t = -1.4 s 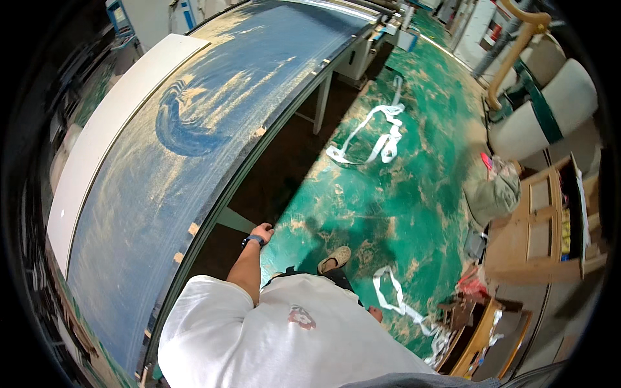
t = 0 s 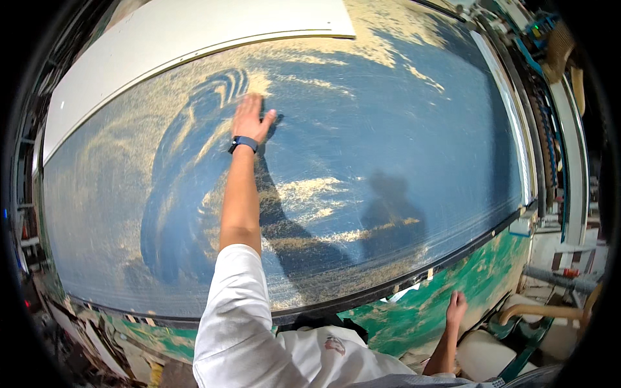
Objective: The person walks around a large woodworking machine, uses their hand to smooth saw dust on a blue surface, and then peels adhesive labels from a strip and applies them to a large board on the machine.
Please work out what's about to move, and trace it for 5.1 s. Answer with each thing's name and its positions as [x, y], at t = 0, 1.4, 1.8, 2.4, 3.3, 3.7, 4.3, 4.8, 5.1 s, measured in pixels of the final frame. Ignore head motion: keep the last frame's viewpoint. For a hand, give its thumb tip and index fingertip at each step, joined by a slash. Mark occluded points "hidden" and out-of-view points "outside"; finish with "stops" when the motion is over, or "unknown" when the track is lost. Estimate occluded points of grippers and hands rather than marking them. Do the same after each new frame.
left hand: [269, 115]/[252, 98] [314, 198]/[302, 175] [371, 217]/[353, 198] [418, 210]/[400, 193] [479, 246]/[481, 232] [473, 247]/[477, 232] [470, 251]/[476, 235] stops
right hand: [454, 293]/[452, 301] [398, 235]/[396, 225] [443, 313]/[443, 310] [465, 275]/[464, 273] [482, 250]/[490, 235] [482, 250]/[487, 235] [474, 247]/[482, 231] stops

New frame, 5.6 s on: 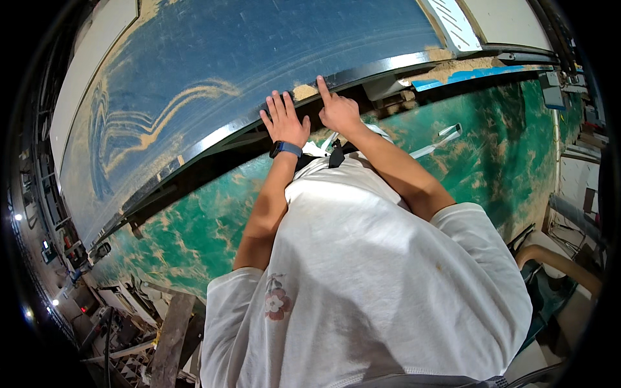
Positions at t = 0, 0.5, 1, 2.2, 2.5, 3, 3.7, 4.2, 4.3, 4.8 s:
left hand: [305, 117]/[284, 93] [307, 115]/[290, 89] [307, 115]/[289, 89] [304, 119]/[288, 92] [307, 117]/[294, 90] [307, 117]/[293, 90] [276, 148]/[262, 127] [256, 188]/[239, 182] [256, 181]/[239, 173] [257, 193]/[239, 183]
right hand: [326, 111]/[324, 77] [321, 112]/[311, 79] [323, 110]/[314, 78] [327, 111]/[316, 81] [327, 112]/[314, 82] [325, 113]/[315, 82] [371, 121]/[376, 121] [441, 74]/[459, 56] [440, 71]/[455, 52] [430, 74]/[438, 47]

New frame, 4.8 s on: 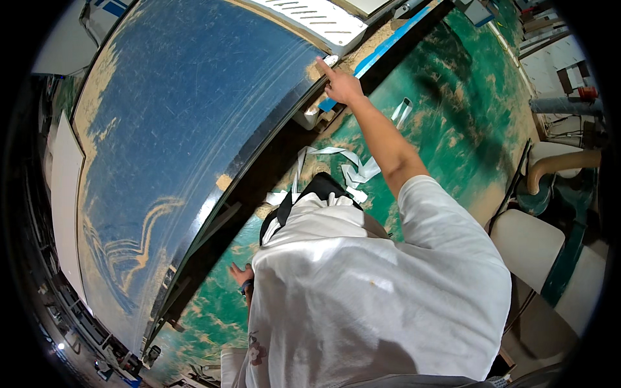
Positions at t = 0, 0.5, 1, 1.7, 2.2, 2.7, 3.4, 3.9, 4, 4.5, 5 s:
right hand: [330, 88]/[320, 58] [329, 91]/[316, 64] [326, 101]/[306, 76] [338, 84]/[324, 57] [329, 96]/[309, 72] [330, 92]/[313, 68] [339, 84]/[330, 56] [328, 95]/[310, 69] [328, 96]/[310, 70] [331, 91]/[316, 64] [337, 89]/[321, 63]

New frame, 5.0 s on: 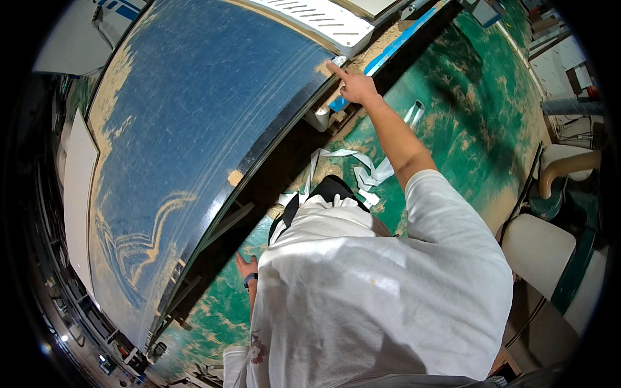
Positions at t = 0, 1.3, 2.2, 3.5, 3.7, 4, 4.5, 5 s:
left hand: [253, 256]/[236, 251] [290, 288]/[291, 288] [279, 316]/[282, 315] [179, 308]/[162, 302] stops
right hand: [345, 89]/[329, 64] [303, 183]/[305, 181] [171, 250]/[163, 247] [179, 308]/[164, 300] stops

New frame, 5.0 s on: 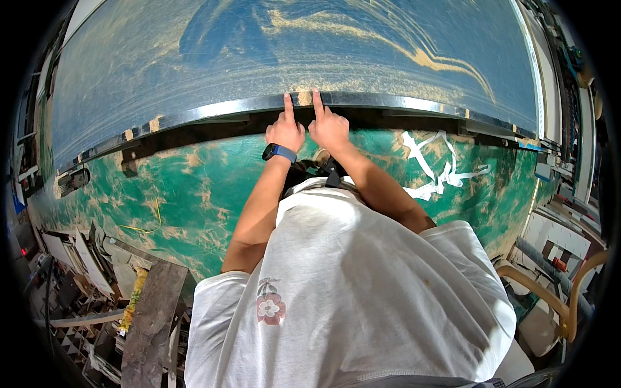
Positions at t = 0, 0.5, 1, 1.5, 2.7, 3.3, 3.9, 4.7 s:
left hand: [299, 126]/[284, 94] [306, 124]/[292, 91] [301, 124]/[287, 92] [274, 161]/[263, 140] [211, 231]/[207, 231] [182, 246]/[186, 249] [124, 254]/[127, 256] [150, 255]/[158, 255]
right hand: [313, 125]/[316, 91] [313, 124]/[312, 91] [320, 124]/[322, 90] [350, 136]/[351, 133] [171, 170]/[172, 165] [94, 210]/[95, 204] [81, 211]/[82, 207] [95, 284]/[97, 284]

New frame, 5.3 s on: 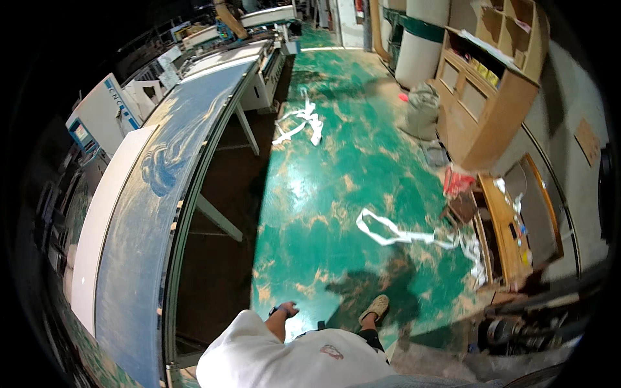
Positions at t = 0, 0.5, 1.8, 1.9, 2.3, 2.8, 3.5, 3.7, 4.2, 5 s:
white label roll with trailing strip: [313, 118] [313, 118] [313, 118] [313, 118] [313, 118] [310, 122] [330, 77] [337, 51] [347, 43] [349, 115]
left hand: [300, 310]/[295, 302] [326, 250]/[320, 244] [283, 154]/[279, 156] [286, 153]/[281, 157] [295, 144]/[292, 150] [322, 121]/[322, 124] [318, 102]/[315, 103] [316, 88]/[313, 88] [329, 80]/[325, 80] [343, 110]/[341, 113]
right hand: [400, 367]/[402, 368] [436, 242]/[437, 243] [349, 115]/[350, 116] [335, 93]/[335, 93] [332, 106]/[332, 108] [306, 123]/[310, 118] [324, 72]/[324, 68] [330, 50]/[330, 44] [347, 45]/[346, 42] [358, 107]/[343, 101]

